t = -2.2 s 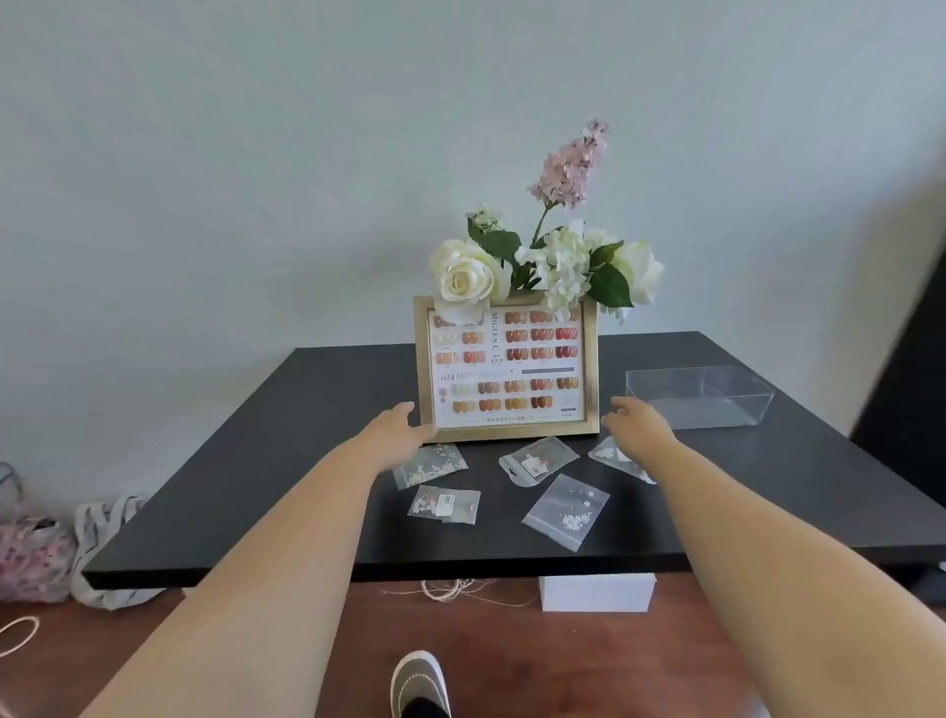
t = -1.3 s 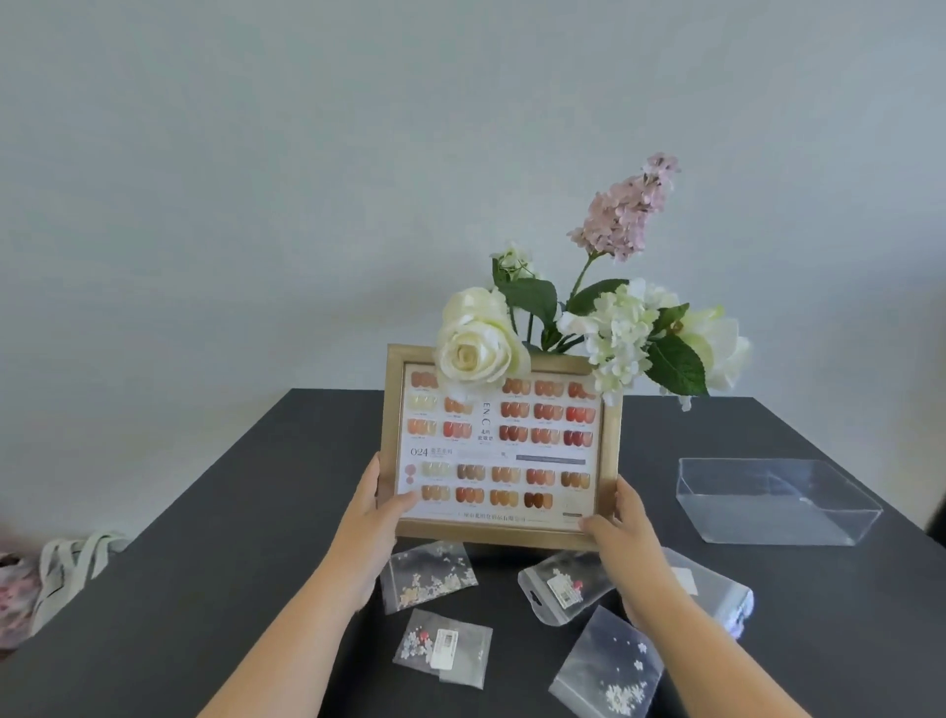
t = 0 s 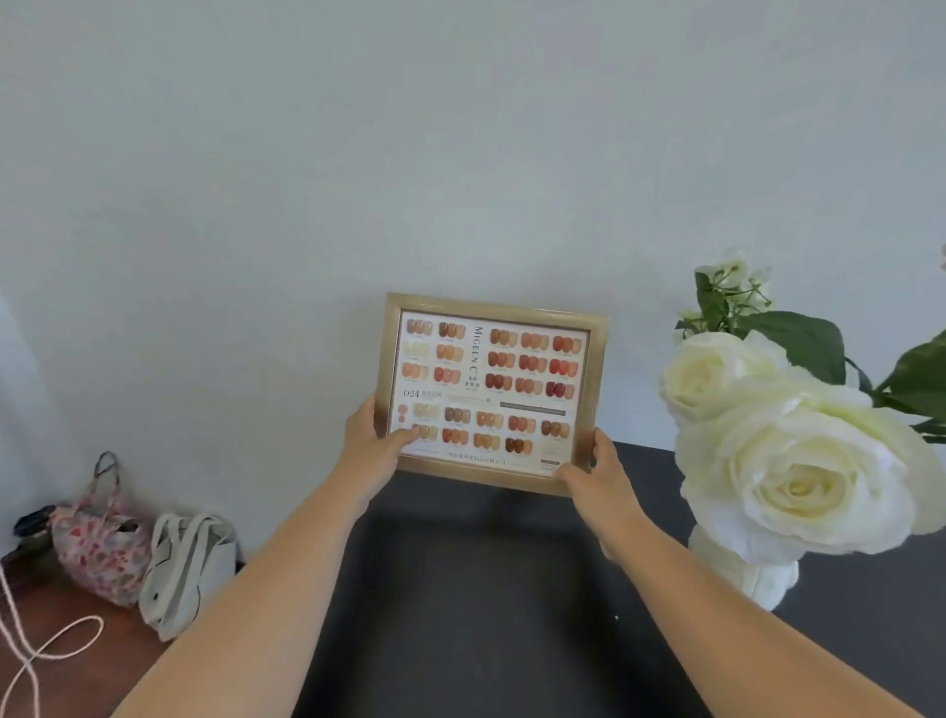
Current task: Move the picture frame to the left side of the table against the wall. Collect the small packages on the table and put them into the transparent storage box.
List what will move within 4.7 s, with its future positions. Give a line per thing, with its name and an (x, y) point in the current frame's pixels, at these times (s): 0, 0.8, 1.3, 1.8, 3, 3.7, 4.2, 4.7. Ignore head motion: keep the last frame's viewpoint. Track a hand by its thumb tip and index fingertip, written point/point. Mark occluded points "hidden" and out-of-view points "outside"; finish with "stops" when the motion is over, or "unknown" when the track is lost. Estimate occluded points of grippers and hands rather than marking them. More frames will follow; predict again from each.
wooden picture frame with nail color chart: (489, 392) (511, 394) (510, 395) (510, 403) stops
left hand: (424, 422)/(400, 396) (434, 437)/(417, 401) (433, 463)/(395, 418) (450, 536)/(455, 501) outside/(623, 665) outside outside outside
right hand: (545, 454)/(578, 424) (561, 461)/(588, 421) (570, 489)/(604, 441) (579, 535)/(581, 490) outside outside outside outside

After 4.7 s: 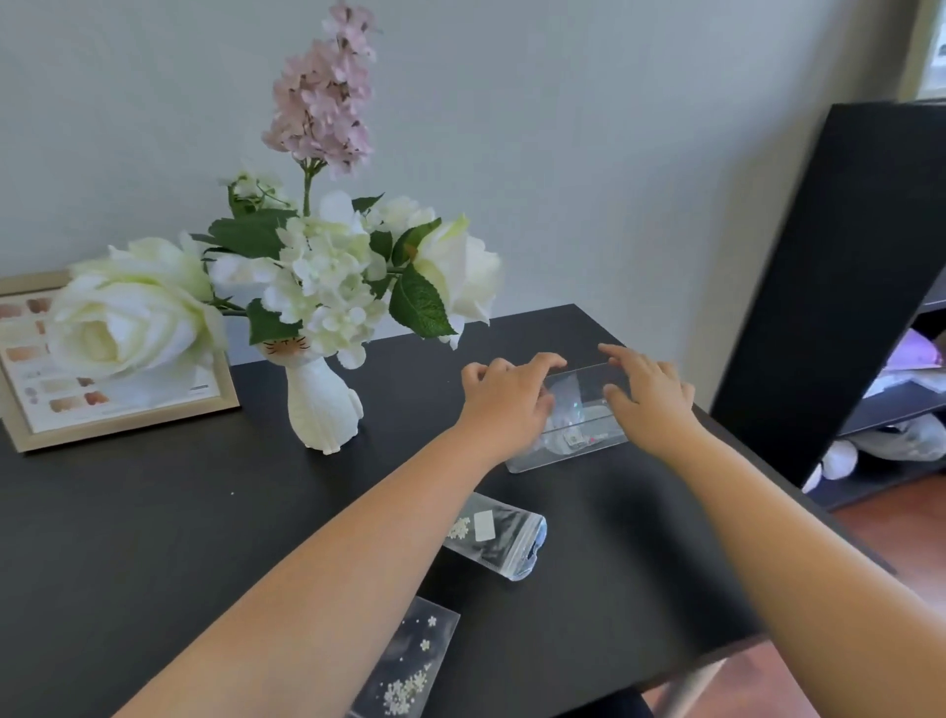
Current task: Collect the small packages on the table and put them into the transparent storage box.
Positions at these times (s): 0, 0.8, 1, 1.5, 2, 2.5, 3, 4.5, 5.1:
rounded clear pouch with white decorations: (492, 533) (488, 534) (490, 483) (577, 401) (562, 425) hidden hidden hidden hidden
clear zip bag of white flower decorations: (406, 662) (393, 671) (410, 626) (439, 597) (469, 521) (556, 393) (534, 439) hidden hidden
small clear packet with barcode label: outside outside outside outside hidden hidden hidden (501, 410) (567, 431)
left hand: (548, 388)/(562, 360) outside/(364, 636) (413, 685)/(411, 607) (439, 616)/(453, 571) (472, 534)/(496, 457) (538, 387)/(557, 376) (427, 478)/(445, 455) (528, 421)/(494, 381) (560, 392)/(550, 366)
right hand: (612, 387)/(602, 348) (489, 543)/(497, 511) (506, 475)/(495, 477) (600, 378)/(576, 391) (599, 400)/(585, 385) (605, 403)/(600, 382) (572, 443)/(551, 417) (587, 444)/(578, 405) (612, 435)/(614, 395)

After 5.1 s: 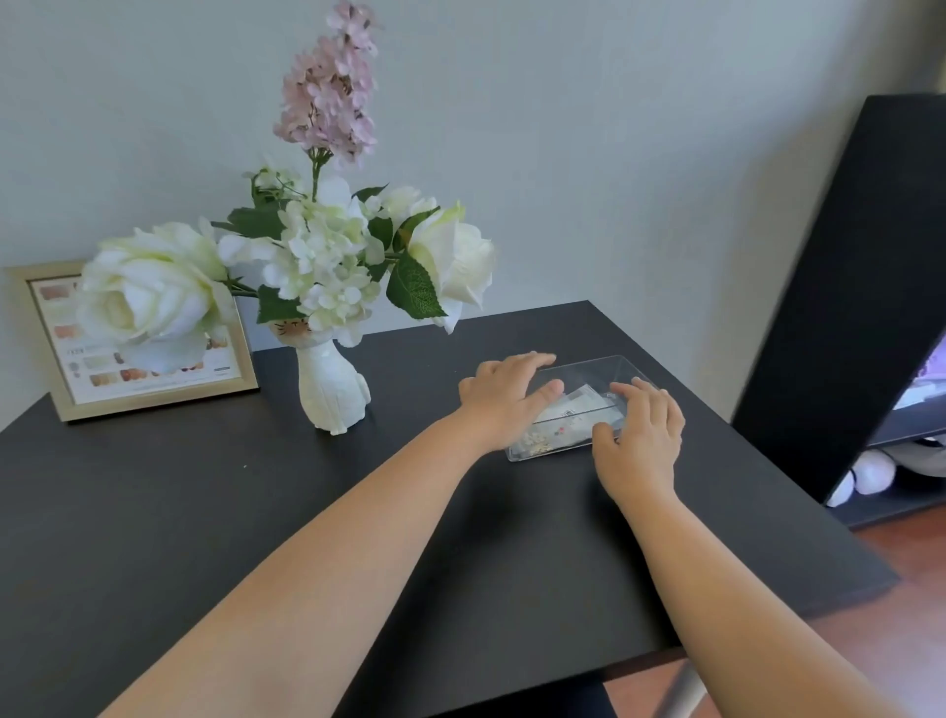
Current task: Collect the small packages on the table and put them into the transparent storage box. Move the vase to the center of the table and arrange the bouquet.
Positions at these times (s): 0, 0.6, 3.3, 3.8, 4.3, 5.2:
white cat-shaped vase: (331, 382) (331, 382) (343, 360) (340, 359) (349, 337) (317, 315)
bouquet of white and pink flowers: (303, 247) (303, 247) (371, 261) (372, 257) (383, 236) (309, 202)
left hand: (557, 380)/(551, 356) (538, 415)/(523, 372) unknown
right hand: (610, 427)/(615, 387) (617, 416)/(611, 396) (338, 390)/(368, 353) (339, 385)/(371, 348) (350, 357)/(384, 323) (309, 254)/(328, 193)

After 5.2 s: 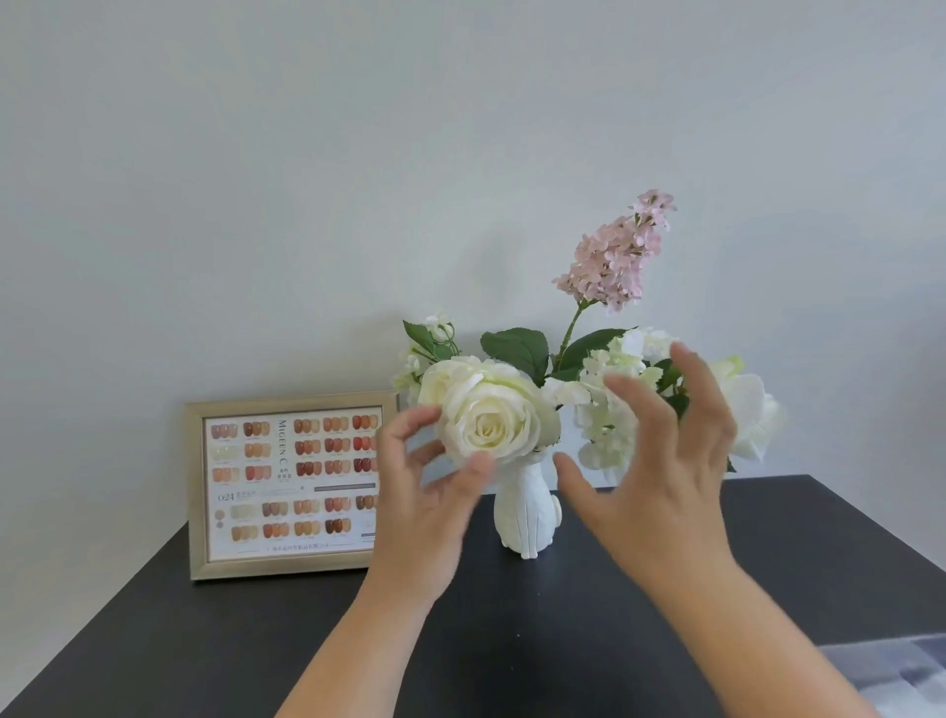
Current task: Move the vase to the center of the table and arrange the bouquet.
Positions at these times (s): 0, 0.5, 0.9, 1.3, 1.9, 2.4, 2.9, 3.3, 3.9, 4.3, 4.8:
bouquet of white and pink flowers: (576, 388) (549, 375) (545, 387) (560, 387) (549, 376) (543, 377) (541, 376) (535, 379) (531, 378) (525, 379) (521, 373)
left hand: (493, 454)/(446, 403) (519, 453)/(541, 402) (526, 480)/(549, 422) (457, 416)/(448, 369) (587, 408)/(574, 381) (564, 407)/(558, 367) (516, 398)/(479, 339) (537, 409)/(485, 345) (499, 409)/(456, 349) (496, 407)/(461, 349) (503, 375)/(477, 329)
right hand: (561, 452)/(611, 383) (590, 339)/(537, 316) (525, 376)/(497, 364) (674, 385)/(699, 309) (620, 362)/(635, 332) (597, 414)/(582, 380) (611, 328)/(615, 332) (575, 361)/(600, 370) (517, 316)/(543, 311) (501, 332)/(514, 341) (507, 349)/(518, 351)

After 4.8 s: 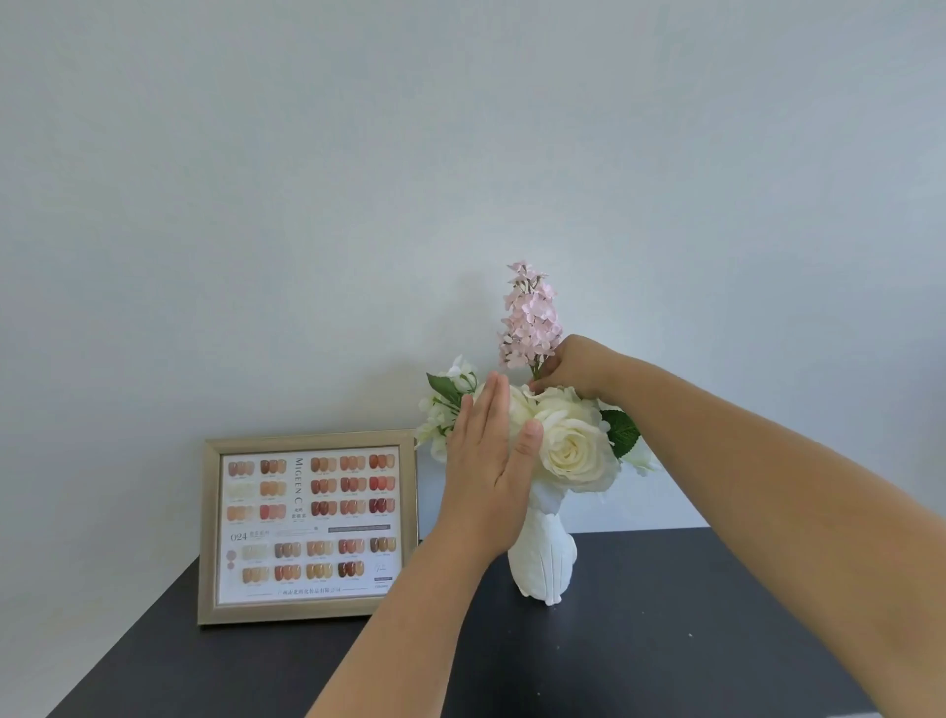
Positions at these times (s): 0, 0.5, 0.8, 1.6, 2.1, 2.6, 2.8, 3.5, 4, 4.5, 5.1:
left hand: (528, 423)/(500, 374) (512, 419)/(491, 371) (428, 392)/(402, 368) (444, 371)/(457, 364) (440, 390)/(433, 364) (490, 472)/(508, 414) (480, 466)/(499, 405) (480, 480)/(468, 422) (493, 558)/(502, 557) (497, 551)/(507, 553) (502, 558)/(505, 565)
right hand: (525, 391)/(536, 393) (536, 395)/(538, 404) (630, 338)/(620, 347) (630, 357)/(612, 357) (649, 388)/(643, 358) (569, 491)/(552, 459) (575, 502)/(557, 471) (639, 449)/(645, 403) (603, 536)/(600, 535) (579, 540)/(580, 538) (578, 563)/(566, 547)

